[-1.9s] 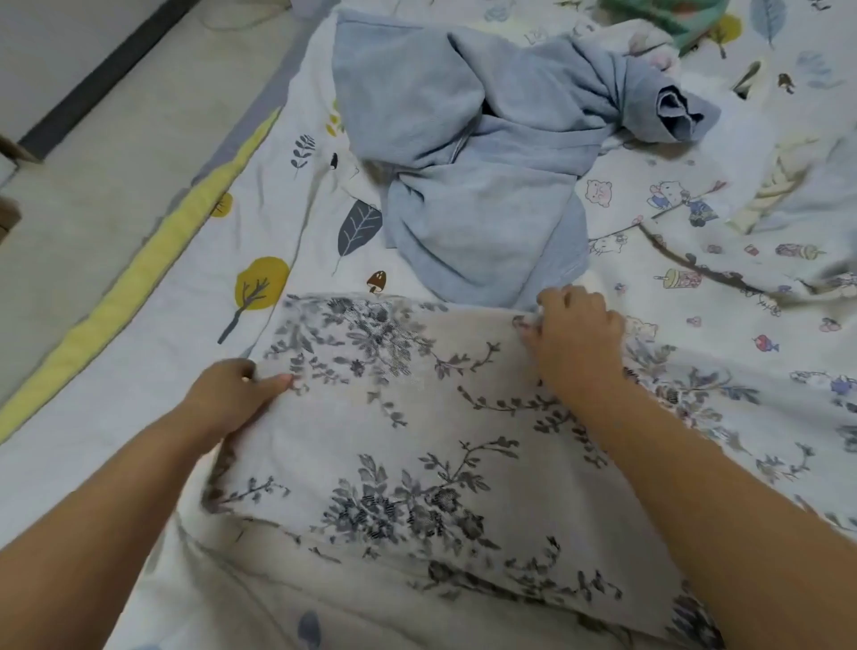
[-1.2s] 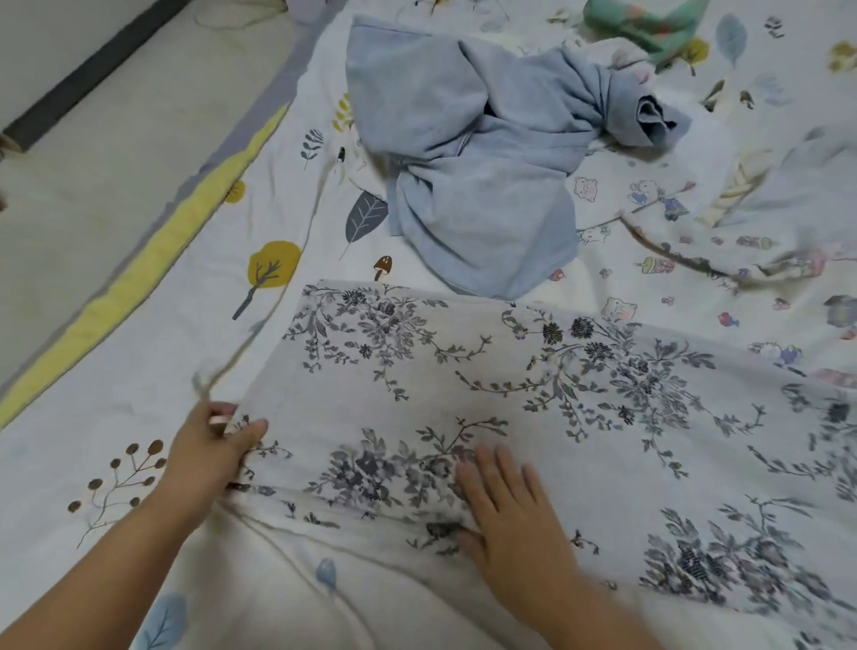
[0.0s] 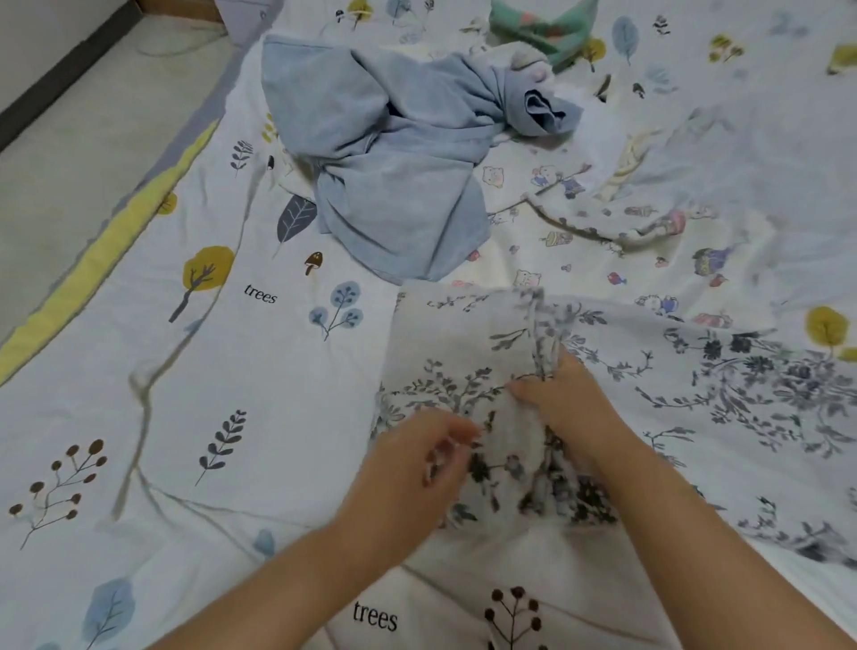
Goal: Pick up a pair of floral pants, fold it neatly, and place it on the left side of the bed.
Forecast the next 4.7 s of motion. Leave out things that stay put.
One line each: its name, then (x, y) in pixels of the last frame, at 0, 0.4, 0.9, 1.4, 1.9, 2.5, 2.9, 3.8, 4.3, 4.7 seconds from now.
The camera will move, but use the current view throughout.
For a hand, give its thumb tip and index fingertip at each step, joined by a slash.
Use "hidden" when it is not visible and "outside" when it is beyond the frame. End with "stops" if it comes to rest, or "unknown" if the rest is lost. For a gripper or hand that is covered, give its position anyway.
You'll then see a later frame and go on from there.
gray floral pants: (589, 415) (609, 413) (607, 411) (620, 414) (620, 414) (624, 417) (643, 418) (640, 413) (732, 396) (593, 413)
left hand: (468, 443)/(492, 436) (429, 418)/(403, 412) (464, 439)/(444, 450) (459, 321)/(448, 344) (444, 333)/(424, 341) (471, 352)/(432, 316) (536, 409)/(523, 356) (578, 446)/(579, 411) (546, 379)/(561, 380) (532, 352)/(540, 378)
right hand: (507, 382)/(501, 359) (590, 421)/(612, 399) (601, 434)/(614, 386) (466, 506)/(433, 475) (565, 411)/(557, 386) (650, 379)/(687, 350) (576, 421)/(608, 375) outside (834, 398)/outside (546, 525)/(538, 463)

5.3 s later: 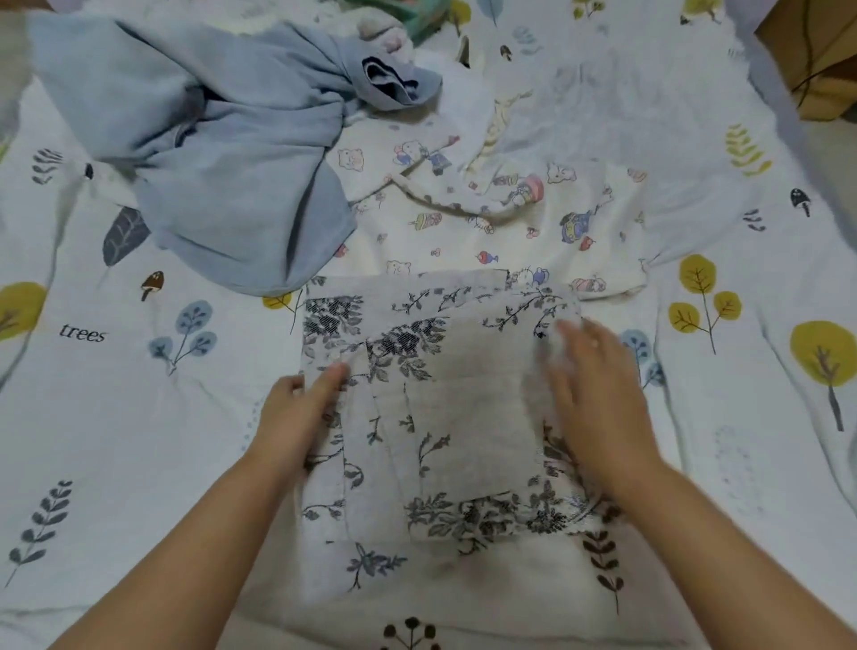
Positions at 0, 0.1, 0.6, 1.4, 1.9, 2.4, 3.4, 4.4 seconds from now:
gray floral pants: (455, 415) (457, 413) (432, 418) (442, 422) (446, 428) (391, 438) outside outside
left hand: (346, 360)/(336, 383) (359, 355)/(351, 371) (354, 356)/(316, 308) (437, 364)/(441, 303) (340, 403)/(315, 354) (220, 439)/(170, 371) outside outside
right hand: (555, 360)/(554, 314) (567, 314)/(577, 266) (498, 332)/(548, 287) (509, 448)/(523, 407) (530, 399)/(565, 353) (493, 373)/(489, 317) outside outside

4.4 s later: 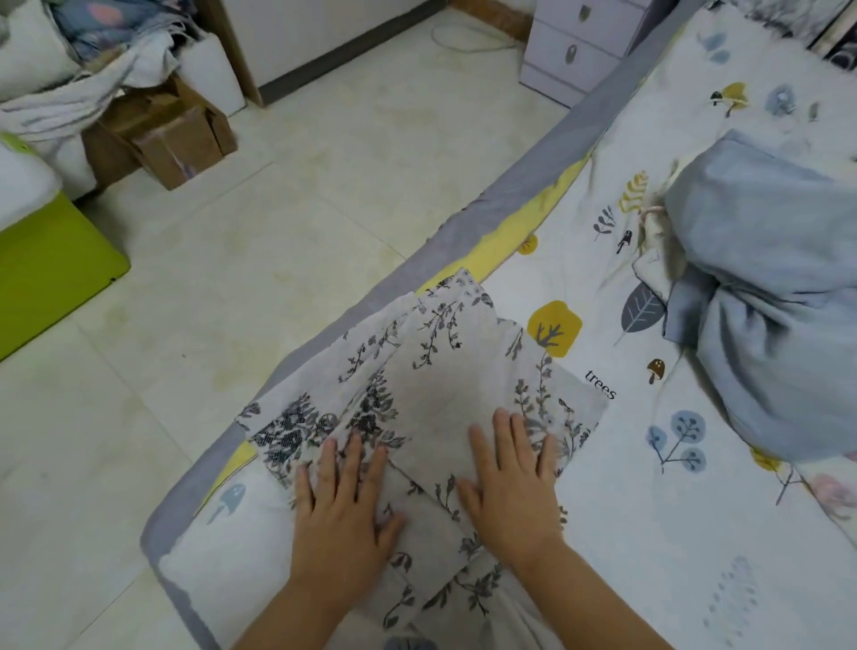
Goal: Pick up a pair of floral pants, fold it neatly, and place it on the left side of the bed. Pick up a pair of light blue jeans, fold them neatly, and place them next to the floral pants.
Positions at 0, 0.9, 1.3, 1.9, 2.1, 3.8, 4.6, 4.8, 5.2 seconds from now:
gray floral pants: (422, 449) (482, 336) stops
light blue jeans: (777, 295) (777, 295) (799, 302) (792, 298) outside hidden hidden hidden outside
left hand: (408, 499)/(377, 466) (854, 442)/(837, 430) outside/(856, 330) (848, 321)/outside outside unknown
right hand: (456, 465)/(473, 409) outside outside (833, 407)/outside outside unknown

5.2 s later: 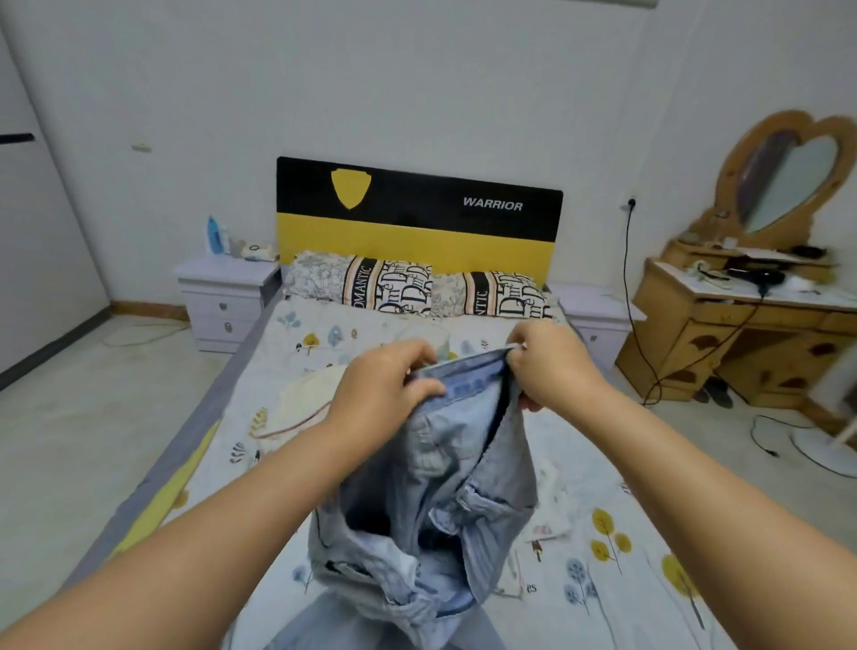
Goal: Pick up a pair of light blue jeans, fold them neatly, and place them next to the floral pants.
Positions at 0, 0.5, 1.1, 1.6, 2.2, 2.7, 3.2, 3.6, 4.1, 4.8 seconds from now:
light blue jeans: (428, 509) (434, 515) (441, 494) (507, 377) (636, 498) (712, 617) (698, 633) (671, 648) outside outside
left hand: (441, 376)/(437, 365) (281, 391)/(319, 378) (317, 279)/(319, 286) outside/(342, 11) (545, 186)/(542, 210) (650, 447)/(643, 456) (665, 500)/(660, 503) (678, 577)/(686, 577) (663, 587)/(663, 585) (681, 619)/(676, 616)
right hand: (521, 350)/(511, 361) (596, 376)/(588, 391) (663, 453)/(596, 405) outside outside outside outside outside/(751, 636) outside (718, 641)/(735, 639)

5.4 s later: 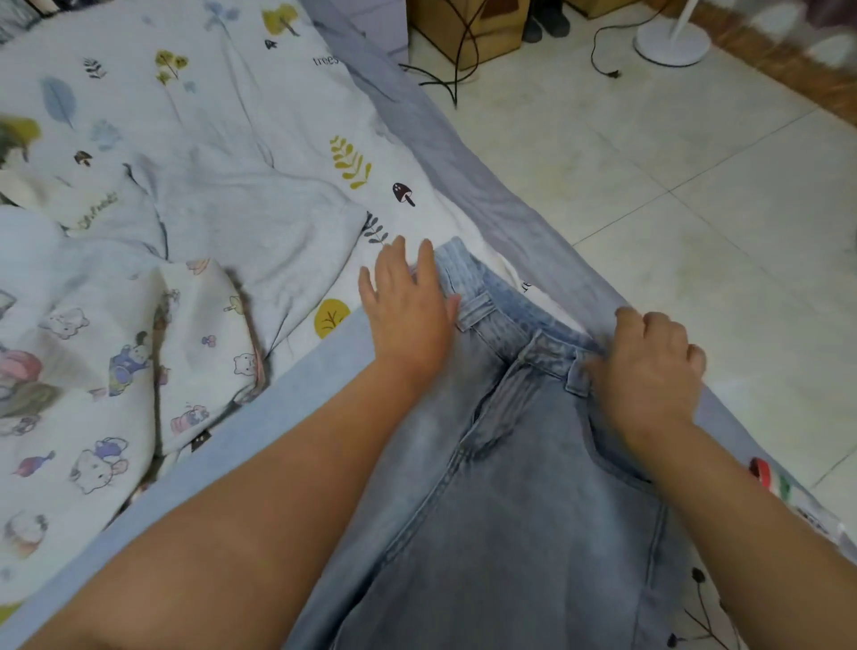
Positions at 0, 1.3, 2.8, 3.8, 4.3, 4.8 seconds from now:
light blue jeans: (455, 496) (342, 548) (326, 544) (294, 597) (261, 616) (244, 629)
left hand: (450, 290)/(423, 241) outside outside outside outside outside
right hand: (592, 354)/(625, 322) outside outside outside outside outside

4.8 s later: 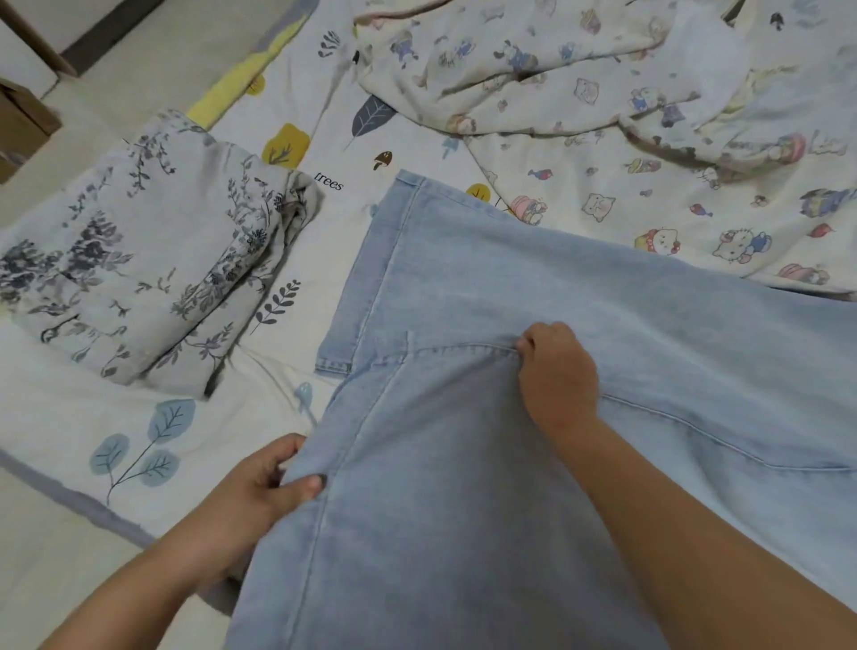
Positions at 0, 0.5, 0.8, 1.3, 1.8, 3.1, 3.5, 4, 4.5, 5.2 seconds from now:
light blue jeans: (589, 415) (610, 424) (605, 431) (584, 404) (584, 404) (645, 377) (630, 403) (634, 400) (654, 410) (654, 447)
left hand: (324, 483)/(334, 462) (358, 362)/(341, 363) (318, 359)/(308, 364) (550, 446)/(556, 435) outside outside (772, 320)/(775, 326) (806, 280)/(764, 285) (819, 289)/(820, 295) outside/(856, 361)
right hand: (527, 334)/(528, 346) (562, 376)/(561, 363) (533, 378)/(525, 349) (783, 588)/(765, 524) outside outside outside outside outside outside

